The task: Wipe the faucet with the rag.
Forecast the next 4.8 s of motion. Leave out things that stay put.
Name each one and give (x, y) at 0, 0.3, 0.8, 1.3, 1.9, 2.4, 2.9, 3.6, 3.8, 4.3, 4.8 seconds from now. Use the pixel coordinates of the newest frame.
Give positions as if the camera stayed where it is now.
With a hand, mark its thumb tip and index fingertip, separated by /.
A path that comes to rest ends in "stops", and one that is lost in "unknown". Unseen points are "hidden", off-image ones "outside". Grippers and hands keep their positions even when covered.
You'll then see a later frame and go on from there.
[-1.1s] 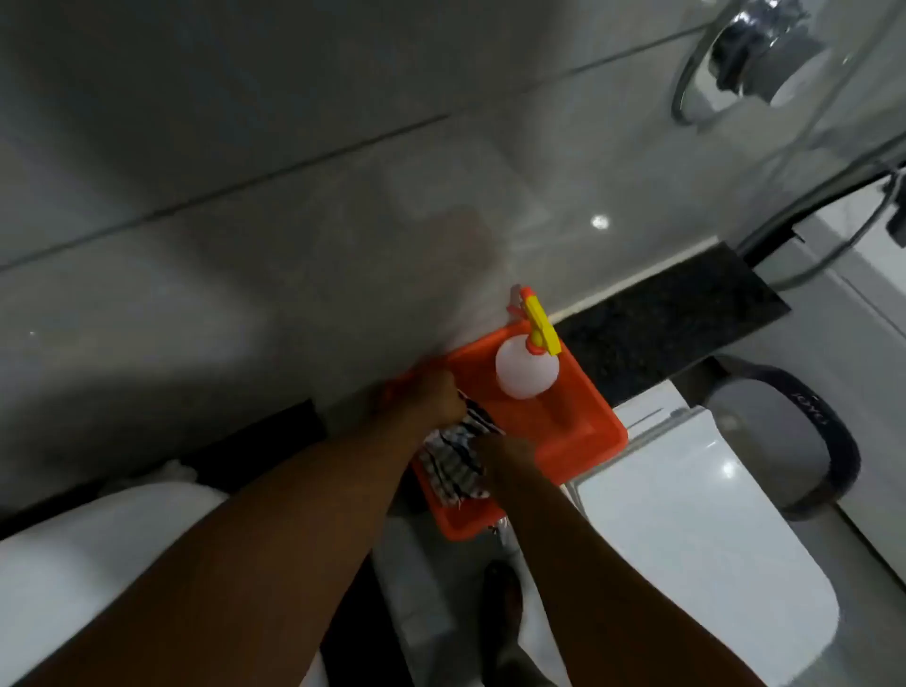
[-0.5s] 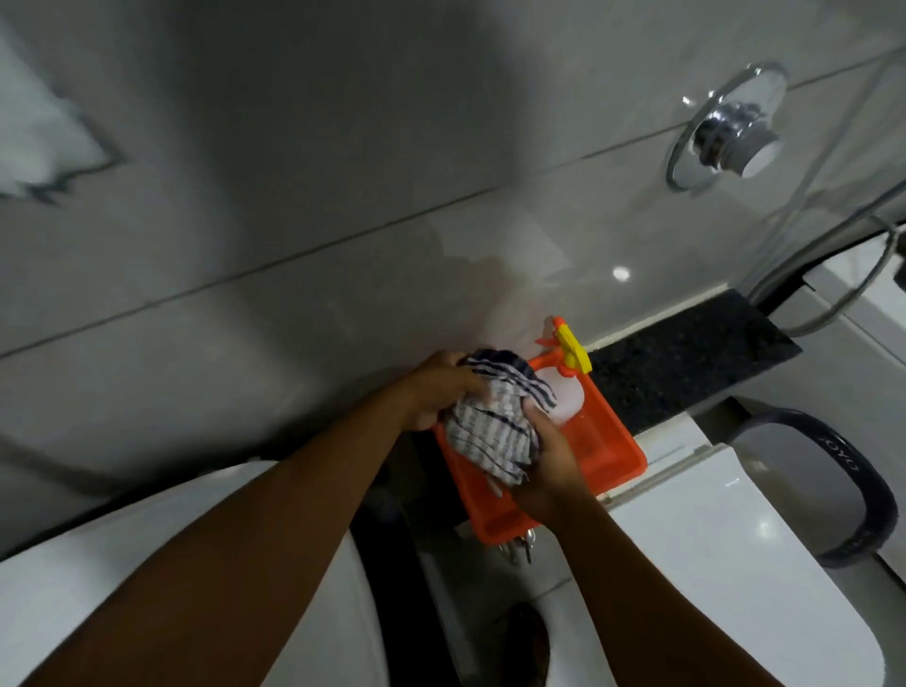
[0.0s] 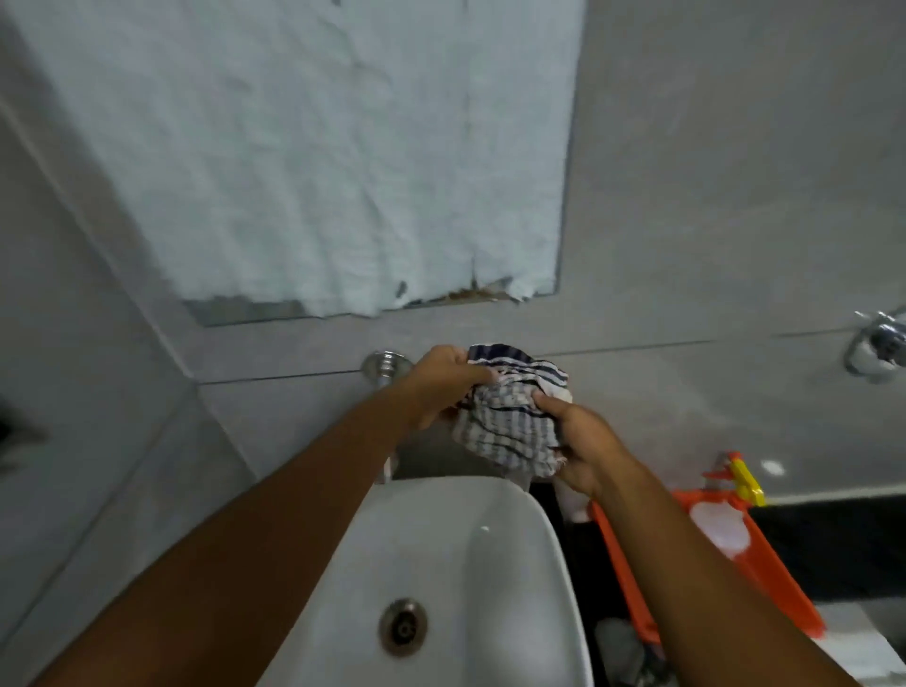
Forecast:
black and white checkered rag: (510, 411) (393, 396) (404, 389) (400, 392) (405, 410) (405, 406) (405, 402) (405, 436) (404, 402) (389, 470) (411, 542)
left hand: (499, 380)/(492, 383) (366, 368)/(334, 372) (395, 370)/(385, 381) (406, 367)/(415, 381) (397, 403)/(373, 389) unknown
right hand: (524, 397)/(512, 404) (408, 380)/(416, 382) (441, 360)/(437, 341) (460, 364)/(457, 321) (457, 365)/(455, 319) (460, 368)/(456, 322) (458, 367)/(457, 321) (456, 371)/(455, 323) (457, 369)/(457, 323) (464, 373)/(459, 324) (403, 531)/(411, 524)

